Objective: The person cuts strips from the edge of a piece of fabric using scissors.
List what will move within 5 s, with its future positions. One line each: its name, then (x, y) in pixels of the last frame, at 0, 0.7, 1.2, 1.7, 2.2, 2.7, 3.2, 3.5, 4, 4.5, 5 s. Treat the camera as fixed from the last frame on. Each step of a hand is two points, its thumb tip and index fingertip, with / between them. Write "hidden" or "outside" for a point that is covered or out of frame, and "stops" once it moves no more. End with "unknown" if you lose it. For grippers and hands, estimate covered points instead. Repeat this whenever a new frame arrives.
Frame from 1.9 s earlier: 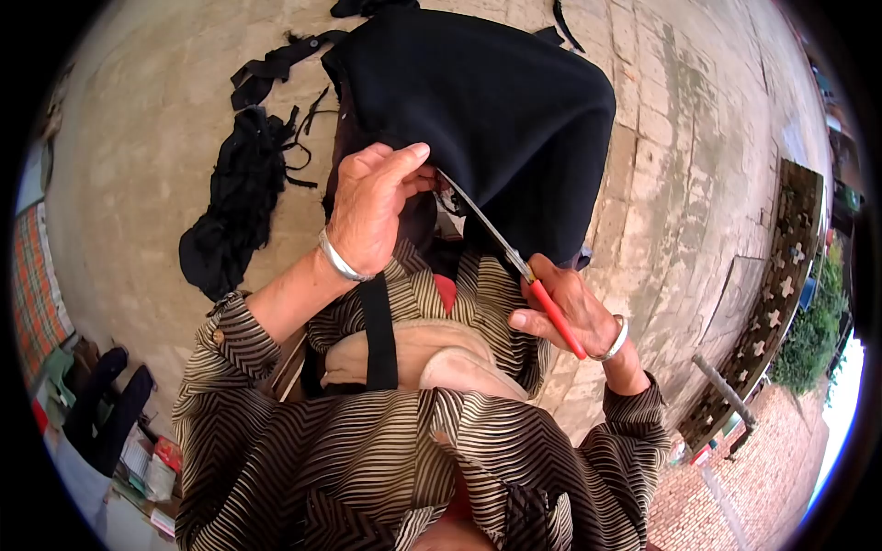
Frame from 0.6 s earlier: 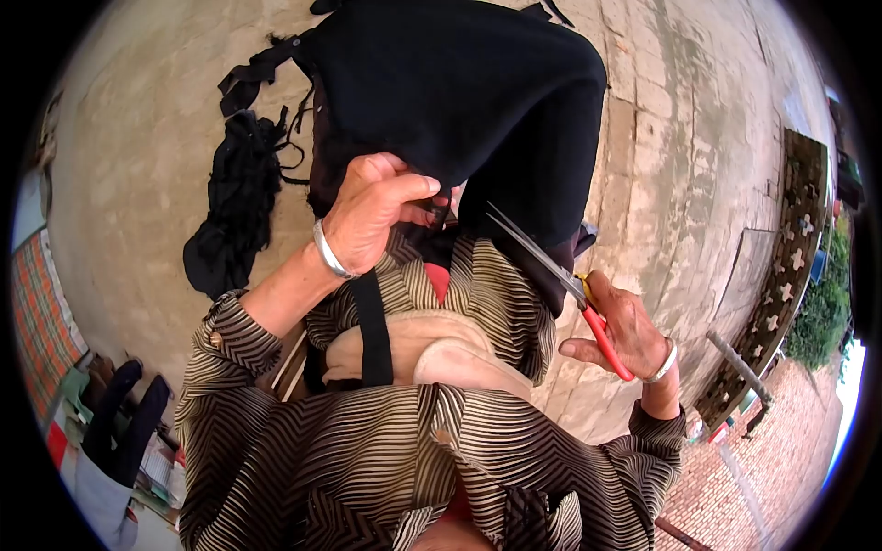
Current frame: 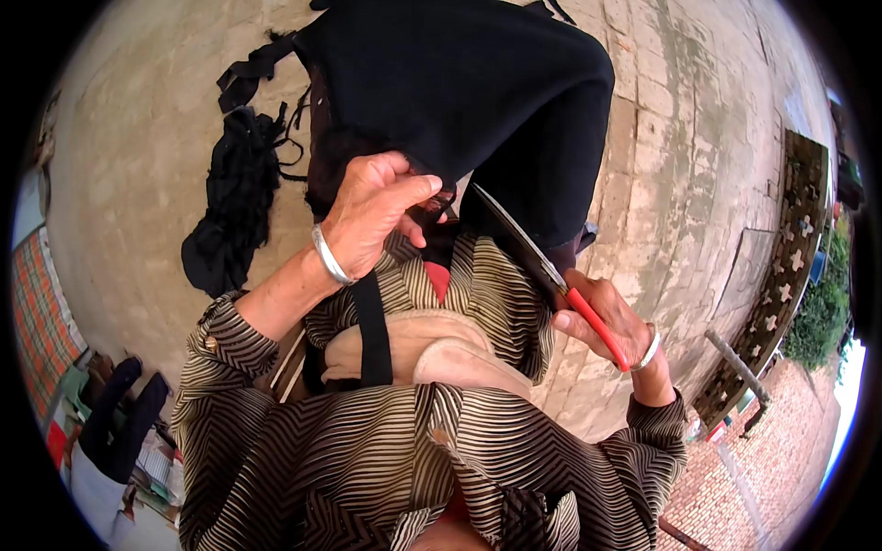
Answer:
red and yellow handled scissors: (554, 275) (548, 269) (537, 257) (513, 241) (509, 240) (507, 236) (498, 228) (490, 227) (482, 215) (459, 200) (445, 191)
large black fabric piece: (475, 94) (475, 91) (477, 91) (476, 93) (474, 88) (474, 87) (475, 86) (476, 85) (478, 83) (479, 79) (482, 75)
narrow black fabric strip: hidden hidden (452, 208) (447, 208) (442, 214) (440, 212) (438, 191) (433, 189) (424, 189) (414, 185) (411, 187)
left hand: (438, 179)/(438, 189) (437, 179)/(441, 196) (440, 185)/(455, 189) (438, 184)/(454, 189) (438, 187)/(452, 193) (439, 190)/(452, 199) (442, 197)/(453, 208) (439, 199)/(450, 205) (436, 211)/(441, 220) (425, 210)/(427, 219) (423, 218)/(423, 229)
right hand: (547, 328)/(577, 313) (543, 314)/(571, 306) (529, 315)/(561, 288) (500, 296)/(539, 276) (497, 309)/(535, 274) (489, 279)/(536, 269) (480, 280)/(523, 267) (478, 270)/(519, 266) (467, 244)/(506, 255) (442, 253)/(479, 234) (425, 254)/(471, 242)

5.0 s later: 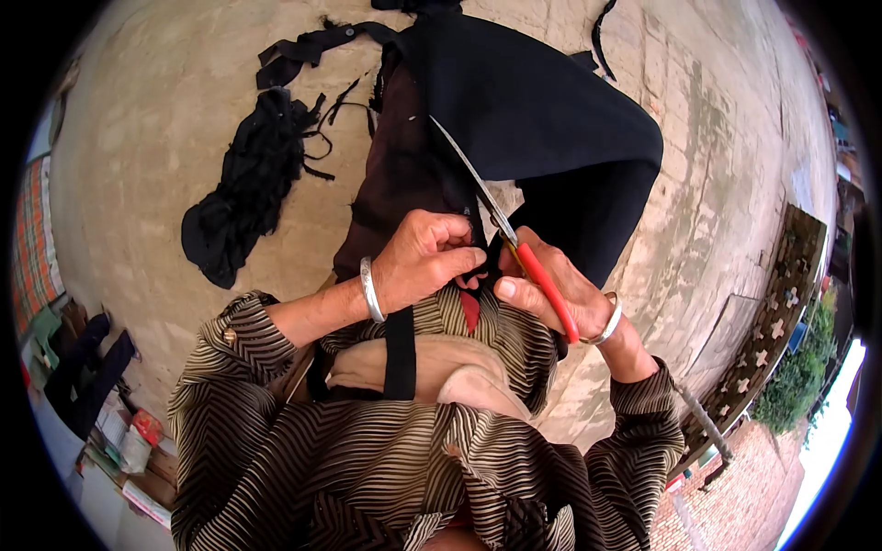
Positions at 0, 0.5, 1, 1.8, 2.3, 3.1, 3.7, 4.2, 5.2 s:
red and yellow handled scissors: (509, 236) (501, 228) (489, 217) (480, 201) (471, 196) (617, 326) (637, 280) (758, 247) (779, 275)
large black fabric piece: (540, 124) (537, 124) (537, 120) (545, 122) (546, 121) (573, 147) (563, 130) (596, 135) (638, 153)
narrow black fabric strip: (474, 223) (462, 222) (458, 219) (454, 240) (403, 249) (365, 135) hidden hidden hidden
left hand: (480, 255)/(477, 265) (469, 258)/(459, 270) (465, 261)/(457, 271) (450, 279)/(450, 286) (387, 286)/(383, 296) (359, 116)/(361, 124) (432, 57)/(412, 67) (409, 9)/(402, 10) (473, 130)/(451, 128)
right hand: (490, 293)/(516, 284) (489, 259)/(510, 272) (474, 237)/(492, 263) (467, 216)/(494, 257) (448, 244)/(477, 245) (591, 329)/(610, 327) (605, 270)/(622, 278) (721, 238)/(737, 228) (770, 257)/(773, 246)

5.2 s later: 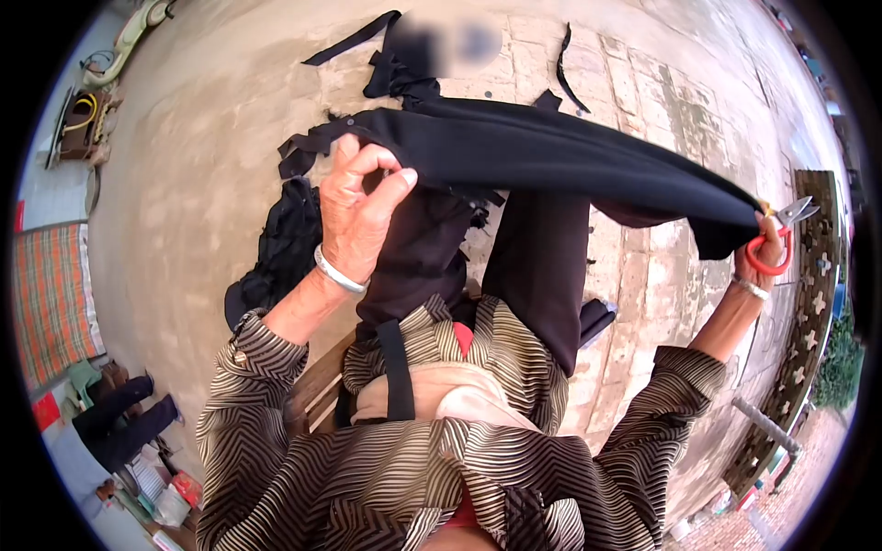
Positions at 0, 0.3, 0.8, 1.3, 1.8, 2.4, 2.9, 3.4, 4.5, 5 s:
red and yellow handled scissors: (774, 227) (817, 288) (718, 327) (687, 319) (680, 322) (677, 317) (660, 324) (618, 345) (613, 347) (598, 380)
large black fabric piece: (558, 158) (583, 177) (528, 202) (504, 196) (495, 183) (500, 205) (505, 212) (505, 217) (516, 228) (518, 243)
left hand: (409, 178)/(393, 180) (389, 212)/(384, 207) (403, 239)/(411, 240) (372, 114)/(376, 132) (386, 60)/(387, 54) (459, 277)/(463, 282) (485, 238)/(495, 226) (499, 281)/(495, 294) (530, 288)/(526, 311) (531, 318)/(526, 334)
right hand: (758, 214)/(759, 201) (811, 267)/(811, 251) (704, 313)/(710, 309) (667, 318)/(678, 313) (660, 317)/(672, 314) (663, 313)/(661, 315) (637, 327)/(639, 323) (592, 361)/(597, 354) (585, 356)/(592, 350) (582, 402)/(594, 396)

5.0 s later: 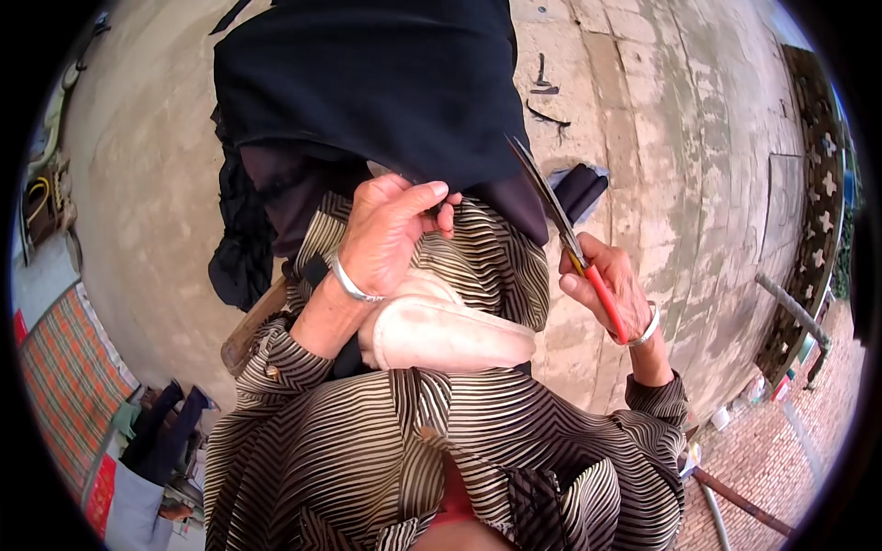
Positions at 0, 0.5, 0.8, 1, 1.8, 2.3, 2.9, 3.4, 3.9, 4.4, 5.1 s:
red and yellow handled scissors: (573, 249) (555, 282) (546, 279) (537, 277) (516, 254) (517, 255) (508, 243) (502, 239) (497, 230) (486, 220) (488, 214)
large black fabric piece: (379, 85) (382, 86) (384, 86) (379, 89) (380, 87) (376, 88) (368, 86) (367, 84) (362, 82) (362, 83) (349, 72)
left hand: (438, 176)/(437, 199) (440, 189)/(424, 220) (438, 194)/(439, 212) (436, 199)/(436, 208) (440, 197)/(443, 212) (439, 201)/(444, 213) (438, 206)/(442, 215) (440, 209)/(444, 217) (437, 209)/(441, 214) (437, 217)/(441, 219) (309, 204)/(296, 183)
right hand: (555, 282)/(574, 272) (542, 335)/(564, 293) (543, 323)/(565, 316) (539, 314)/(561, 311) (511, 309)/(533, 288) (507, 288)/(546, 284) (503, 295)/(534, 274) (495, 291)/(536, 276) (484, 260)/(519, 271) (476, 258)/(511, 259) (477, 247)/(526, 247)

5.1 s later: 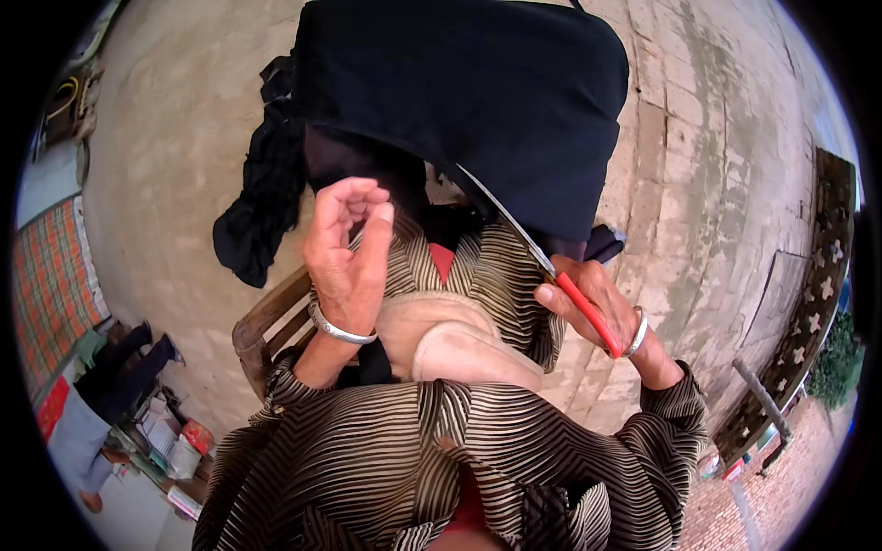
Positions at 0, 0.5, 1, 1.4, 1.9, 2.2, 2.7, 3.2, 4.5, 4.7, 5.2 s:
red and yellow handled scissors: (546, 264) (547, 268) (540, 262) (533, 256) (528, 253) (527, 250) (525, 249) (520, 242) stops
large black fabric piece: (469, 96) (470, 92) (456, 88) (456, 88) (456, 91) (455, 91) (451, 92) (445, 92) (447, 91) (442, 91) (438, 87)
left hand: (391, 209)/(381, 184) (481, 201)/(465, 138) (476, 207)/(451, 132) (474, 208)/(427, 119) (474, 211)/(420, 115) (473, 214)/(416, 115) (452, 188)/(412, 113) (451, 199)/(406, 115) (431, 177)/(387, 108) (431, 181)/(379, 106) (427, 183)/(359, 103)
right hand: (533, 292)/(566, 300) (527, 300)/(562, 300) (518, 327)/(555, 294) (514, 293)/(546, 294) (512, 308)/(535, 285) (509, 276)/(545, 284) (499, 299)/(548, 277) (497, 288)/(544, 272) (497, 290)/(550, 265) (500, 311)/(547, 266) (504, 311)/(547, 266)

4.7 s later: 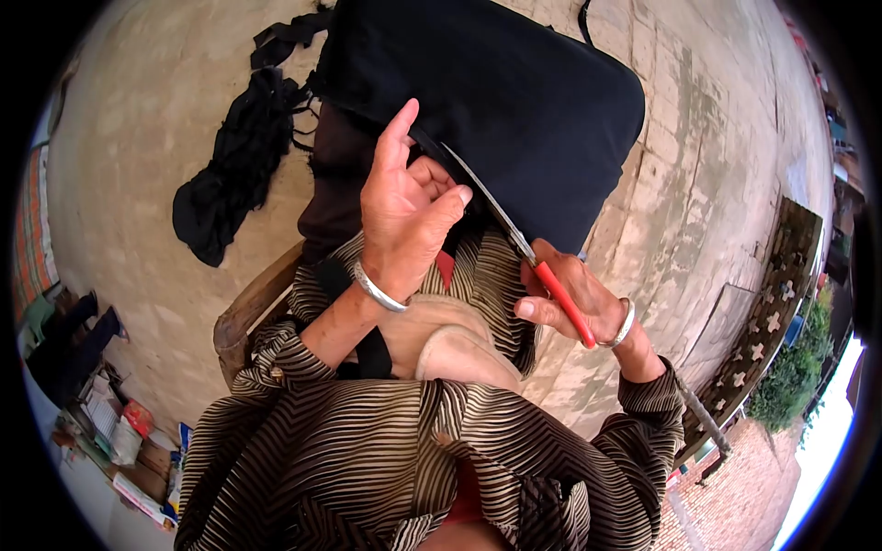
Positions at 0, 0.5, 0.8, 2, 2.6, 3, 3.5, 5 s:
red and yellow handled scissors: (528, 253) (536, 259) (522, 246) (520, 237) (517, 237) (510, 227) (502, 217) (510, 227)
large black fabric piece: (489, 107) (488, 103) (489, 101) (487, 95) (482, 97) (477, 92) (486, 93) (452, 70)
left hand: (469, 194)/(426, 106) (465, 195)/(407, 97) (466, 195)/(400, 97) (457, 187)/(404, 94) (447, 172)/(393, 91) (443, 166)/(376, 83) (452, 178)/(389, 84) (401, 137)/(358, 80)
right hand: (512, 322)/(545, 283) (521, 323)/(547, 284) (510, 306)/(535, 277) (499, 263)/(549, 268) (502, 302)/(535, 274) (492, 272)/(531, 257) (489, 269)/(520, 249) (496, 294)/(523, 265)

